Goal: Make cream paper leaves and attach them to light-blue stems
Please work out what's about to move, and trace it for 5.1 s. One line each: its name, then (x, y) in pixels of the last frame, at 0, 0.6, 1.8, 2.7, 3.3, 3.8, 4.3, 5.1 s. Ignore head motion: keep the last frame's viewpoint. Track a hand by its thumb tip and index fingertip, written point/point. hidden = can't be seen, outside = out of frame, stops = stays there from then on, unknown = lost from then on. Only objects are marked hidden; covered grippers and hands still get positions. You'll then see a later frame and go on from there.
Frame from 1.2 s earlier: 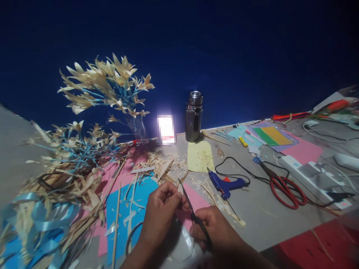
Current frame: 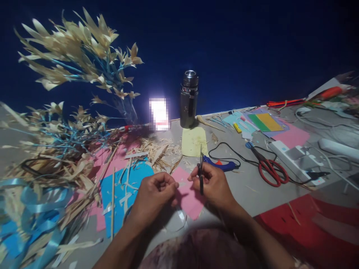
black-handled scissors: (201, 173) (194, 177) (188, 200) (199, 174) (195, 174) (194, 200) (194, 201) (197, 174)
small cream paper leaf piece: (177, 185) (173, 180) (166, 179) (178, 180) (179, 184) (177, 187) (176, 186) (184, 185)
left hand: (179, 183)/(175, 192) (170, 177)/(166, 186) (168, 179)/(165, 185) (174, 178)/(172, 185) (176, 182)/(174, 187) (177, 185)/(174, 191) (174, 185)/(172, 193) (183, 184)/(181, 190)
right hand: (193, 183)/(192, 180) (184, 195)/(187, 192) (188, 221)/(199, 216) (178, 191)/(184, 182) (180, 194)/(187, 191) (197, 219)/(207, 218) (195, 221)/(210, 213) (181, 189)/(186, 182)

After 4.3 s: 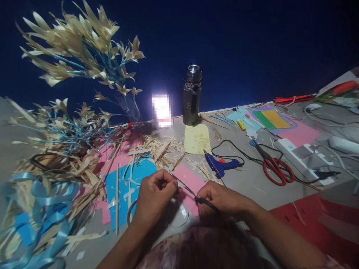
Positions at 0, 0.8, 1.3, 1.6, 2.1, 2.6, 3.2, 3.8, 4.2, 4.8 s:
black-handled scissors: (196, 198) (200, 172) (193, 178) (196, 173) (209, 176) (221, 159) (207, 173) (209, 170) (207, 162) (201, 171)
small cream paper leaf piece: (179, 183) (186, 182) (186, 183) (186, 181) (186, 179) (184, 185) (189, 189) (191, 186) (189, 181) (184, 175)
left hand: (177, 182)/(175, 189) (185, 181)/(184, 187) (183, 184)/(183, 192) (181, 184)/(180, 191) (181, 181)/(181, 189) (176, 189)/(181, 187) (184, 182)/(187, 187) (191, 185)/(187, 191) (190, 187)/(187, 185) (186, 178)/(181, 178)
right hand: (197, 217)/(213, 210) (183, 186)/(188, 179) (193, 182)/(193, 183) (191, 184)/(187, 175) (197, 180)/(196, 167) (203, 170)/(204, 165) (190, 196)/(196, 184) (192, 189)/(195, 180) (191, 182)/(194, 173) (183, 184)/(189, 178)

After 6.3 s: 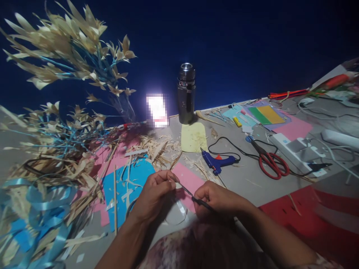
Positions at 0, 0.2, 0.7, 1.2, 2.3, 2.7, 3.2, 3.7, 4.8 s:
black-handled scissors: (194, 198) (194, 199) (201, 167) (203, 166) (206, 182) (199, 176) (186, 193) (230, 162) (236, 161)
small cream paper leaf piece: (178, 185) (178, 186) (184, 182) (188, 184) hidden hidden hidden hidden hidden
left hand: (178, 187)/(178, 185) (179, 186)/(178, 186) (186, 181)/(182, 185) (188, 183)/(186, 190) (170, 118)/(172, 117) (178, 142)/(179, 144) (192, 193)/(196, 203) (171, 181)/(172, 184) (101, 165)/(109, 176)
right hand: (197, 219)/(204, 217) (197, 219)/(206, 215) (184, 186)/(188, 176) (186, 185)/(190, 178) (202, 198)/(201, 193) (189, 191)/(191, 192) (187, 197)/(187, 198) (232, 182)/(214, 178) (236, 173)/(227, 171)

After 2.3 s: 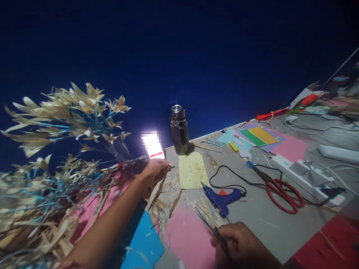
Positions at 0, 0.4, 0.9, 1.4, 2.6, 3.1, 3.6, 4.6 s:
black-handled scissors: (216, 232) (205, 226) (192, 263) (237, 207) (244, 203) (248, 206) (249, 209) (240, 210)
left hand: (167, 154)/(169, 152) (177, 187)/(178, 187) (200, 266)/outside (172, 240)/(174, 244) (85, 239)/(95, 251) (99, 250)/(105, 238) outside outside
right hand: (214, 261)/(213, 252) (196, 255)/(200, 254) outside (246, 242)/(224, 231) (248, 223)/(237, 216) (248, 226)/(243, 219) (246, 225)/(243, 220) (240, 230)/(236, 223)

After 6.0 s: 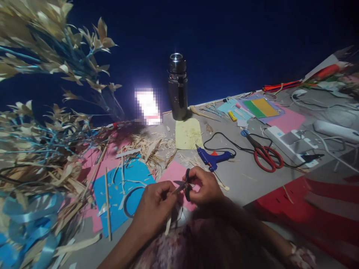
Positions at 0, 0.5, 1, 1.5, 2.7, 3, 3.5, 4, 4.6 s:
black-handled scissors: (186, 184) (197, 172) (194, 175) (191, 163) (184, 187) (179, 194) (175, 191) (177, 190) (175, 186)
long cream paper strip: (171, 213) (171, 227) (163, 221) (159, 204) (147, 179) (147, 180) (149, 174) (148, 181) (154, 176)
left hand: (178, 191)/(175, 205) (180, 198)/(171, 214) (177, 196)/(168, 211) (174, 188)/(165, 203) (146, 184)/(152, 174) (146, 179)/(155, 182) (156, 179)/(152, 188) (156, 188)/(157, 192) (161, 183)/(159, 191)
right hand: (187, 187)/(186, 181) (198, 174)/(198, 172) (192, 180)/(192, 172) (174, 180)/(182, 171) (180, 206)/(182, 209) (174, 216)/(176, 216) (172, 210)/(170, 212) (172, 210)/(174, 211) (172, 210)/(174, 206)

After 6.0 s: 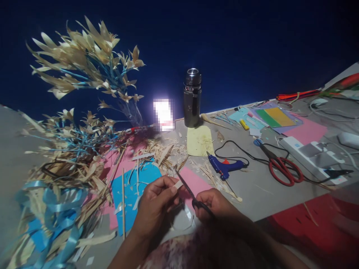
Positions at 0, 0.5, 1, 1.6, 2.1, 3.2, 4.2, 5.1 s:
black-handled scissors: (194, 200) (204, 173) (209, 168) (195, 200) (194, 200) (201, 171) (204, 174) (190, 193)
long cream paper strip: (178, 185) (191, 191) (191, 189) (180, 183) (178, 185) (184, 178) (186, 180) (178, 176)
left hand: (180, 186)/(174, 196) (195, 195)/(188, 196) (191, 193)/(184, 198) (180, 186)/(177, 190) (179, 186)/(176, 189) (185, 176)/(181, 176) (189, 182)/(185, 182) (183, 179)/(178, 183)
right hand: (194, 215)/(202, 214) (190, 192)/(193, 182) (193, 185)/(197, 176) (190, 225)/(198, 214) (189, 221)/(203, 213) (184, 188)/(189, 176) (183, 186)/(192, 179) (187, 209)/(191, 208)

